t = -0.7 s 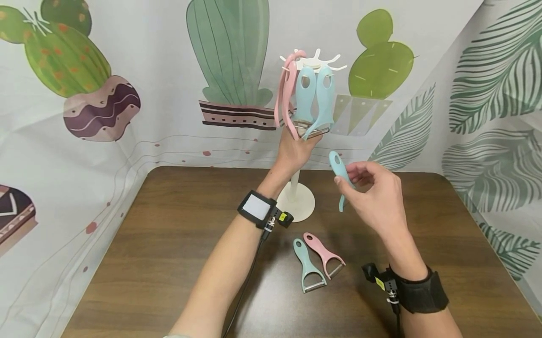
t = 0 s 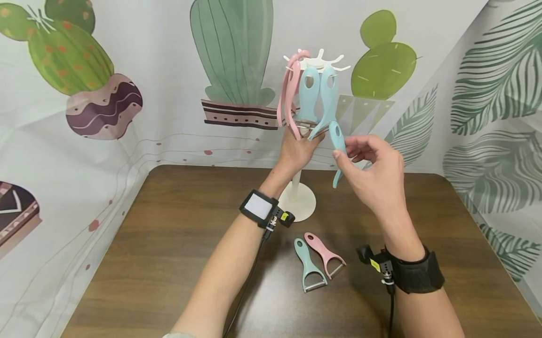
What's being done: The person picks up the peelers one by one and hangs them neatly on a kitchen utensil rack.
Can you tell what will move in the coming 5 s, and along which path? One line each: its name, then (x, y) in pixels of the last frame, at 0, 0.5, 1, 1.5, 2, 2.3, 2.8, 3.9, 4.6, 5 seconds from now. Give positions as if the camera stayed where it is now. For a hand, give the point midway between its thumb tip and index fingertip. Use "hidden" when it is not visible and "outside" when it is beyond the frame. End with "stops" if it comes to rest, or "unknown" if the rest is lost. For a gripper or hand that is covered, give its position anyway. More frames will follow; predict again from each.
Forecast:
light blue peeler: (340, 149) (346, 132) (355, 104) (352, 90) (345, 93) (339, 95) stops
right hand: (335, 148) (341, 131) (352, 104) (349, 89) (341, 92) (337, 95) (335, 99) (342, 135) (335, 180) (330, 204)

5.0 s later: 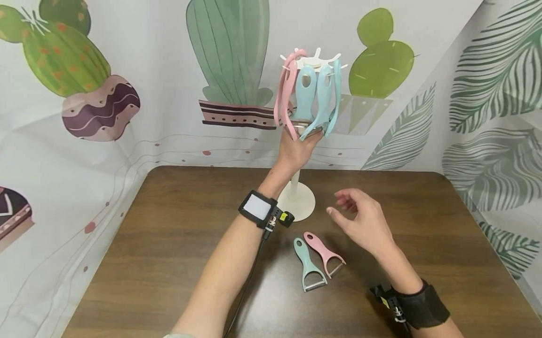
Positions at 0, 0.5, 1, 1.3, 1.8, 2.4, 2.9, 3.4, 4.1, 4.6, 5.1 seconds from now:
pink peeler: (324, 252) (324, 252) (322, 250) (323, 250) (325, 250) (326, 250) (328, 245) (337, 223) (352, 188) (355, 167) (359, 148)
right hand: (329, 203) (324, 228) (319, 244) (317, 250) (318, 251) (320, 251) (320, 245) (332, 223) (347, 188) (351, 168) (353, 149)

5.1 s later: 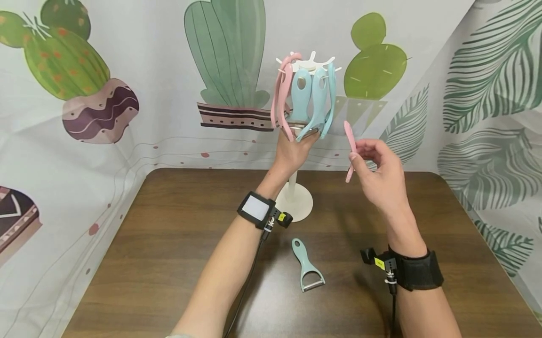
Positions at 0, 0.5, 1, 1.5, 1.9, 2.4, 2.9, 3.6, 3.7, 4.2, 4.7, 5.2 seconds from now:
pink peeler: (353, 148) (353, 131) (354, 111) (349, 93) (343, 85) (340, 86) (336, 89) (335, 91) (335, 92) (328, 92) stops
right hand: (349, 150) (349, 133) (348, 114) (345, 95) (339, 87) (335, 87) (332, 89) (330, 92) (330, 93) (336, 105) (325, 137) (317, 173)

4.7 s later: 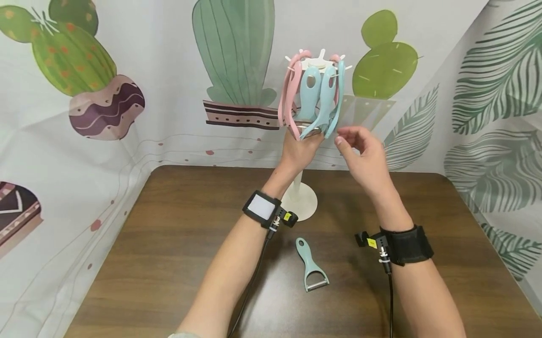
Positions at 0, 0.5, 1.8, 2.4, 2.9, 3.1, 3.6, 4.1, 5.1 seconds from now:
right hand: (333, 136) (323, 172) (301, 245) (298, 254) (300, 254) (300, 255) (300, 255) (301, 256) (300, 246)

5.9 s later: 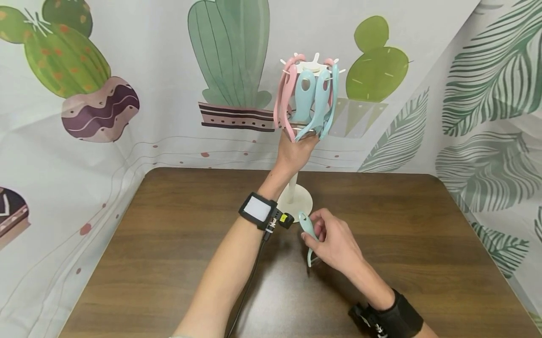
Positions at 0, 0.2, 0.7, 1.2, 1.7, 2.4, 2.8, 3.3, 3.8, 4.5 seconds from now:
mint green peeler: (311, 236) (311, 231) (313, 222) (314, 213) (321, 204) (331, 187) (336, 178) (340, 168) (344, 158) (347, 146)
right hand: (303, 228) (304, 223) (306, 215) (309, 206) (316, 197) (325, 180) (330, 172) (335, 161) (337, 151) (341, 139)

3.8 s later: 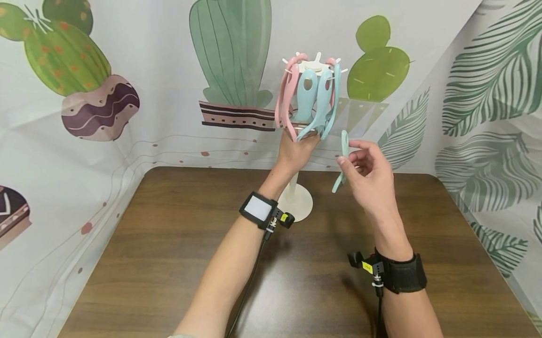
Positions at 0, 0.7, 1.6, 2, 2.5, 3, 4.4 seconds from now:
mint green peeler: (345, 158) (348, 146) (345, 115) (346, 93) (350, 79) (343, 73) (326, 69)
right hand: (339, 151) (342, 138) (339, 107) (340, 85) (343, 71) (337, 67) (325, 69)

